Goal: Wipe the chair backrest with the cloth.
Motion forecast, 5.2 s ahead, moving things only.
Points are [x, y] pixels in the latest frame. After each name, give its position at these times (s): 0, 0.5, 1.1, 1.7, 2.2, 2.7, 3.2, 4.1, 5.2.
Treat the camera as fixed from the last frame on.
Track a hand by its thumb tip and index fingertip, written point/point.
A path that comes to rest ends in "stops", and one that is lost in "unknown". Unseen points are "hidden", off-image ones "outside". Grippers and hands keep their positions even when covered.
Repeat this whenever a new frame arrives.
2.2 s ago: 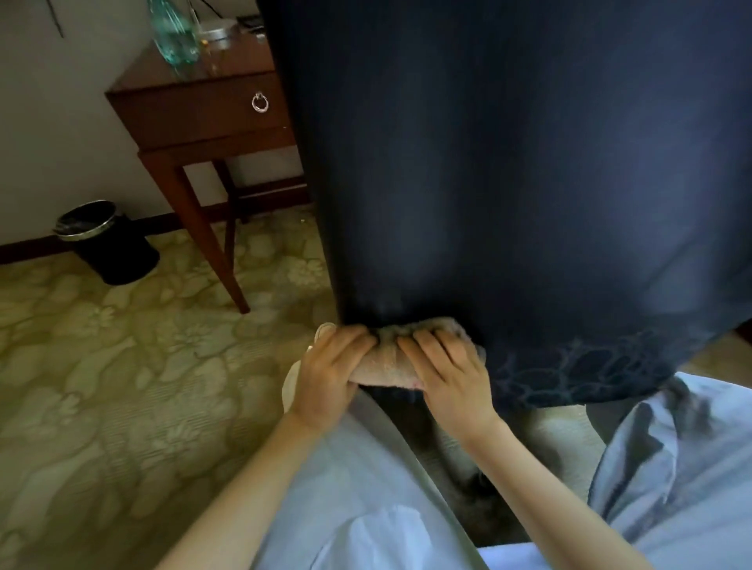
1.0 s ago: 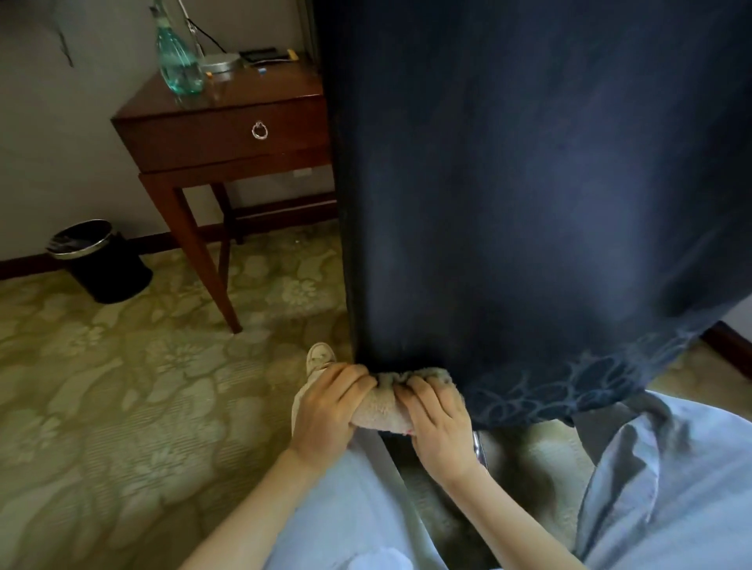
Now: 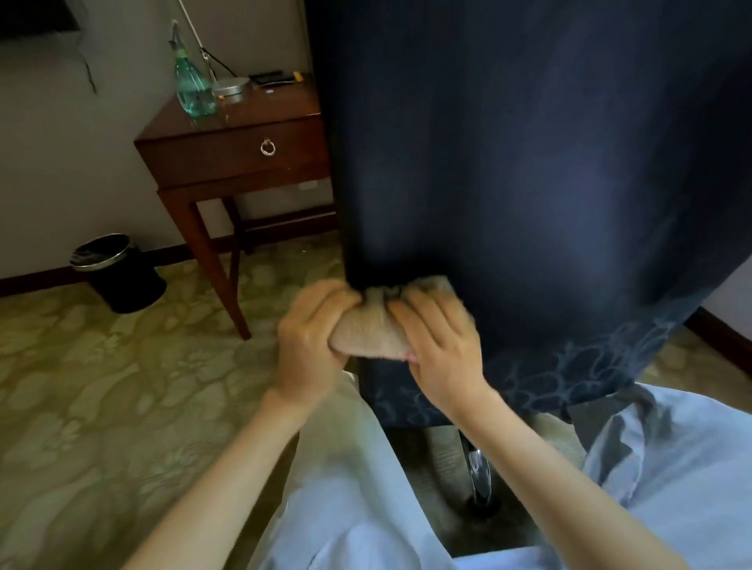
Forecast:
beige cleaning cloth: [376, 324] [418, 372] [509, 293] [456, 399] [544, 220] [476, 387] [570, 312] [534, 407] [515, 391]
left hand: [354, 309]/[354, 295] [381, 363]/[399, 354] [463, 274]/[470, 282] [433, 390]/[437, 390] [493, 197]/[504, 194] [447, 377]/[454, 380] [525, 292]/[535, 296] [506, 400]/[519, 403] [495, 377]/[499, 382]
right hand: [415, 318]/[397, 292] [448, 365]/[432, 349] [547, 284]/[528, 261] [477, 395]/[470, 383] [609, 216]/[585, 180] [506, 377]/[498, 374] [615, 308]/[592, 286] [539, 415]/[548, 394] [520, 393]/[529, 380]

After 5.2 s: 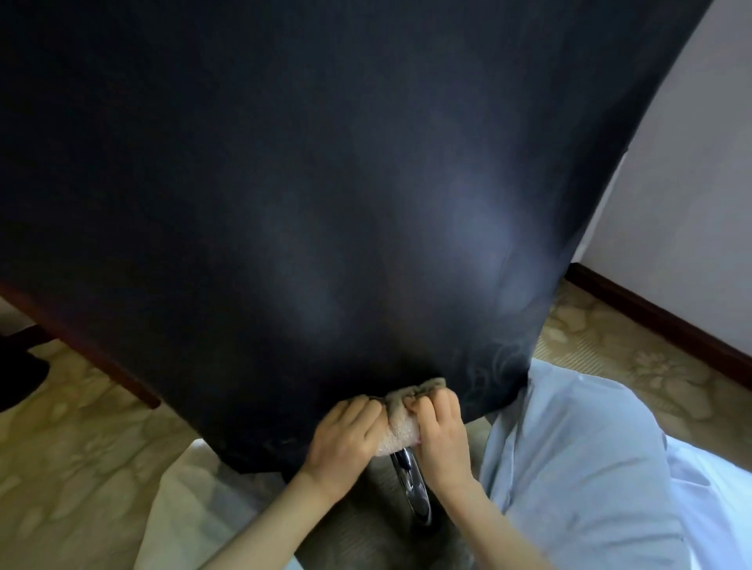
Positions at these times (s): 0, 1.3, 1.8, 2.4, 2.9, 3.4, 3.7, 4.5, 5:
beige cleaning cloth: [399, 422] [489, 377] [549, 310] [514, 358] [500, 378] [588, 252] [517, 366] [482, 255] [262, 258]
left hand: [374, 414]/[379, 418] [463, 412]/[473, 363] [511, 321]/[522, 306] [490, 359]/[506, 349] [480, 383]/[497, 373] [568, 265]/[579, 257] [506, 370]/[516, 363] [451, 268]/[452, 241] [239, 293]/[207, 257]
right hand: [410, 419]/[411, 405] [492, 384]/[499, 356] [527, 327]/[557, 291] [498, 363]/[505, 344] [477, 385]/[490, 364] [562, 279]/[588, 241] [504, 371]/[511, 357] [479, 279]/[489, 213] [299, 252]/[255, 216]

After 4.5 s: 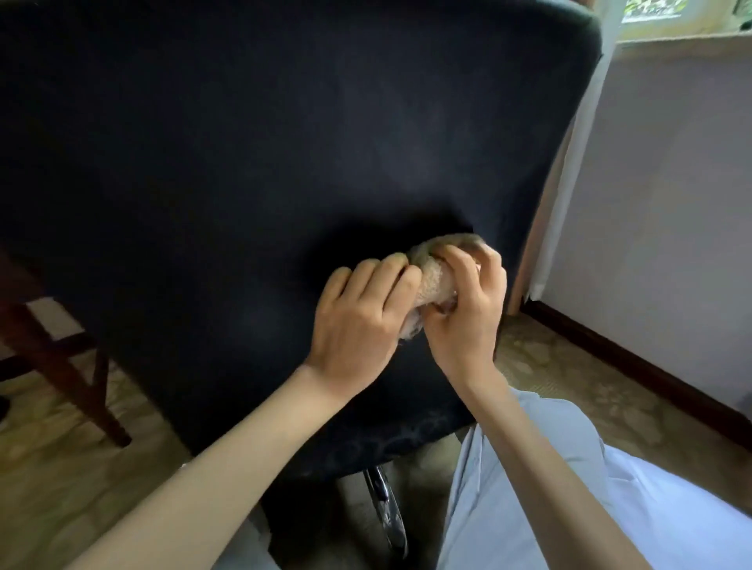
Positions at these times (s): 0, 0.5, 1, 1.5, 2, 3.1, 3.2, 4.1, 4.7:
beige cleaning cloth: [432, 280] [266, 279] [245, 395] [207, 422] [200, 410] [145, 386] [153, 390] [198, 427] [177, 411]
left hand: [408, 289]/[409, 269] [246, 306]/[226, 276] [242, 420]/[225, 395] [212, 429]/[198, 411] [209, 417]/[194, 403] [163, 398]/[148, 386] [166, 396]/[155, 386] [196, 437]/[189, 424] [186, 414]/[172, 405]
right hand: [433, 300]/[437, 249] [294, 275]/[264, 247] [267, 397]/[252, 378] [228, 422]/[210, 394] [223, 410]/[196, 390] [137, 380]/[129, 378] [146, 383]/[135, 379] [226, 424]/[196, 415] [181, 403]/[173, 399]

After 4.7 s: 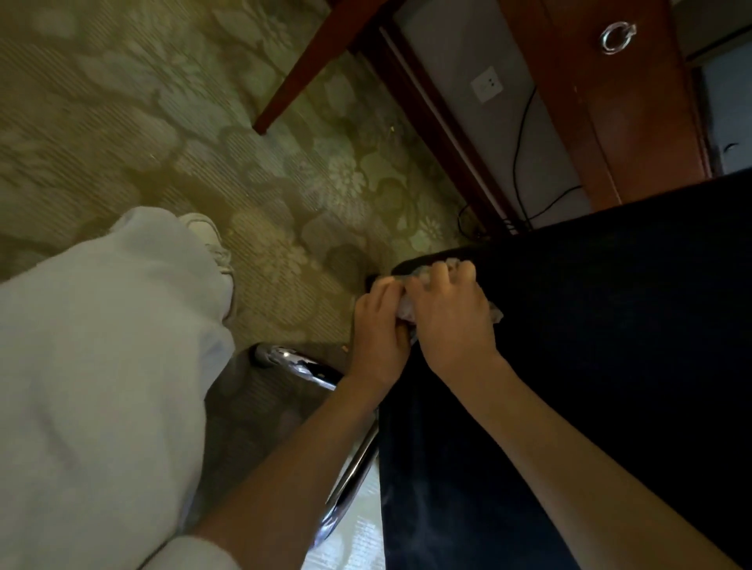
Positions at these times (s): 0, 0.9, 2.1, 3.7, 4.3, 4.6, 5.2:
beige cleaning cloth: [407, 306] [422, 331] outside outside [389, 444] [425, 562] outside
left hand: [400, 311]/[412, 293] [417, 331]/[418, 306] outside outside [380, 441]/[372, 418] outside/[411, 519] outside
right hand: [425, 315]/[426, 299] [441, 345]/[444, 326] outside outside [411, 456]/[408, 432] outside/[444, 560] outside

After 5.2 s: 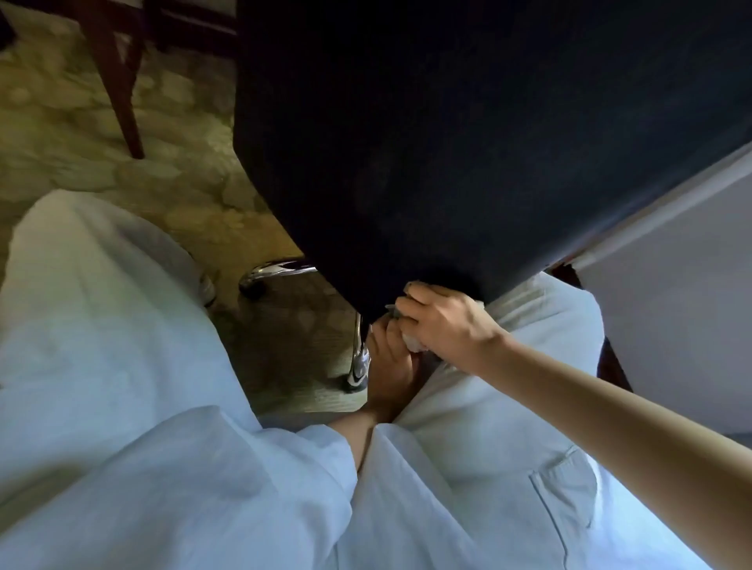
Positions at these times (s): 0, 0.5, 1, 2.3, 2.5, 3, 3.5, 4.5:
beige cleaning cloth: [410, 337] [357, 316] [310, 267] [640, 128] outside [512, 203] [442, 277] outside
left hand: [414, 334]/[399, 322] [363, 325]/[350, 303] [309, 286]/[305, 248] [536, 98]/[626, 63] outside [473, 170]/[512, 161] [414, 258]/[442, 249] outside
right hand: [432, 344]/[426, 334] [371, 324]/[366, 317] [327, 273]/[313, 256] [719, 109]/[690, 72] outside [544, 228]/[540, 183] [468, 290]/[459, 260] outside

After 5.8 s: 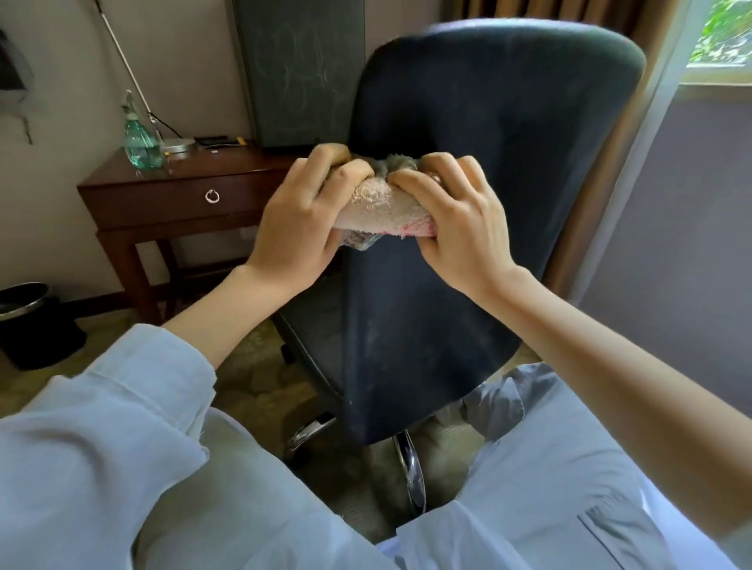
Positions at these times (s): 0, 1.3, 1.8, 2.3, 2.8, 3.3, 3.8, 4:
beige cleaning cloth: [381, 206] [341, 267] [349, 420] [356, 389] [355, 366] [354, 456] [377, 444] [400, 416]
black leather office chair: [452, 264] [445, 222] [442, 254] [448, 249] [441, 248] [435, 282] stops
left hand: [335, 207]/[360, 164] [329, 278]/[328, 247] [341, 426]/[341, 393] [356, 389]/[345, 371] [347, 363]/[343, 347] [355, 442]/[349, 438] [364, 428]/[360, 425] [394, 420]/[388, 400]
right hand: [418, 207]/[398, 174] [371, 266]/[360, 240] [355, 430]/[356, 399] [364, 389]/[367, 363] [366, 364]/[368, 344] [365, 474]/[361, 452] [396, 447]/[377, 425] [408, 420]/[403, 394]

